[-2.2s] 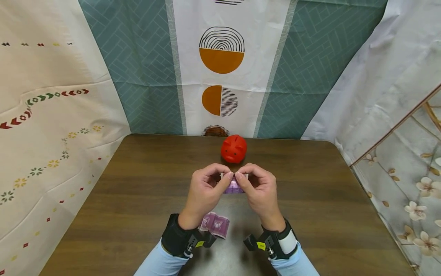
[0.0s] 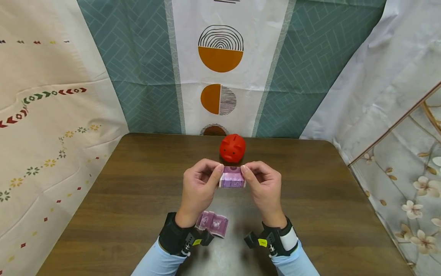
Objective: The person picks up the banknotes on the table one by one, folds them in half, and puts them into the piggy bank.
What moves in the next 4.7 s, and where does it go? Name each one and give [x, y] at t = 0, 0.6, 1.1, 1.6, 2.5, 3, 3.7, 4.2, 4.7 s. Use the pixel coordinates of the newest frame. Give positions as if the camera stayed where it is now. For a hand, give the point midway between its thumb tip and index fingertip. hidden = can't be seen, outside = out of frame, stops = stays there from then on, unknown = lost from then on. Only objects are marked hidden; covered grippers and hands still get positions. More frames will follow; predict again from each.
purple banknote: [232, 177] [236, 167] [235, 168] [235, 173] [232, 172] [233, 174] [232, 176] stops
left hand: [221, 169] [226, 171] [226, 173] [226, 175] [222, 171] [224, 173] [225, 174] [227, 175] [228, 177]
right hand: [241, 168] [241, 171] [239, 174] [240, 176] [239, 169] [240, 170] [237, 172] [235, 174] [234, 175]

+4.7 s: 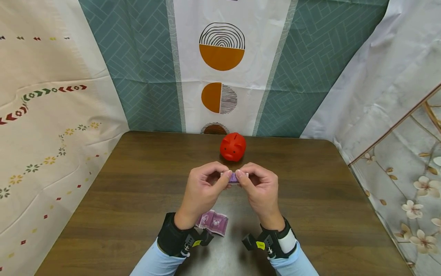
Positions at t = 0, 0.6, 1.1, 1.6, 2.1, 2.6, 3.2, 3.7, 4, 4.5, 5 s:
purple banknote: [234, 178] [233, 179] [233, 179] [233, 179] [233, 177] [233, 176] [234, 174] [231, 165] [233, 172] [235, 176] [235, 177]
left hand: [230, 176] [230, 177] [230, 178] [228, 176] [225, 175] [221, 172] [226, 174] [232, 175] [225, 170] [230, 174] [231, 174]
right hand: [235, 174] [233, 175] [232, 175] [235, 174] [238, 173] [241, 173] [242, 168] [231, 170] [235, 170] stops

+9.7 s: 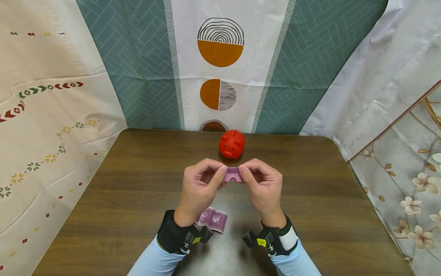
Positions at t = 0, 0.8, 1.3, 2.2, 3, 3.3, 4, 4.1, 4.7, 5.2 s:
purple banknote: [233, 174] [233, 168] [230, 165] [234, 174] [232, 174] [233, 174] [233, 172] [234, 172] [234, 167] [230, 172]
left hand: [224, 170] [226, 169] [228, 171] [229, 174] [227, 172] [228, 173] [223, 169] [222, 168] [232, 175] [224, 163]

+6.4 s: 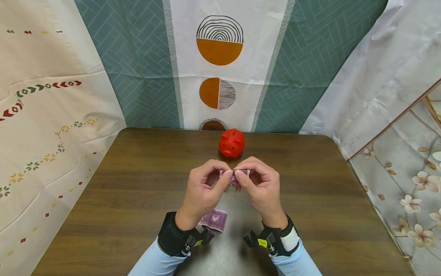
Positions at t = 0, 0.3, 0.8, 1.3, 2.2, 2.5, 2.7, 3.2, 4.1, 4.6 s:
left hand: [230, 174] [228, 173] [225, 171] [223, 167] [224, 176] [227, 176] [226, 172] [232, 180] stops
right hand: [234, 173] [236, 172] [238, 170] [238, 168] [246, 175] [241, 176] [240, 174] [236, 181] [237, 179] [239, 180]

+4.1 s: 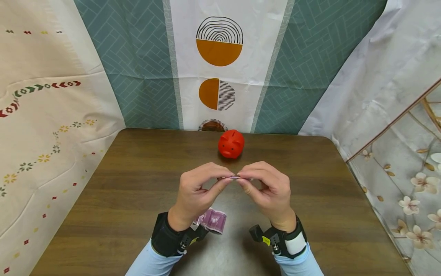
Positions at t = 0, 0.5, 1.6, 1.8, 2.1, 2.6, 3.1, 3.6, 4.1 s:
purple banknote: [235, 177] [236, 176] [238, 177] [237, 178] [236, 177] [236, 178] [237, 182] [236, 186] [236, 187]
left hand: [231, 180] [231, 179] [229, 179] [229, 179] [227, 178] [225, 179] [228, 185] [230, 190] [232, 191]
right hand: [237, 180] [239, 180] [243, 179] [242, 180] [244, 178] [243, 180] [241, 185] [239, 190] [236, 191]

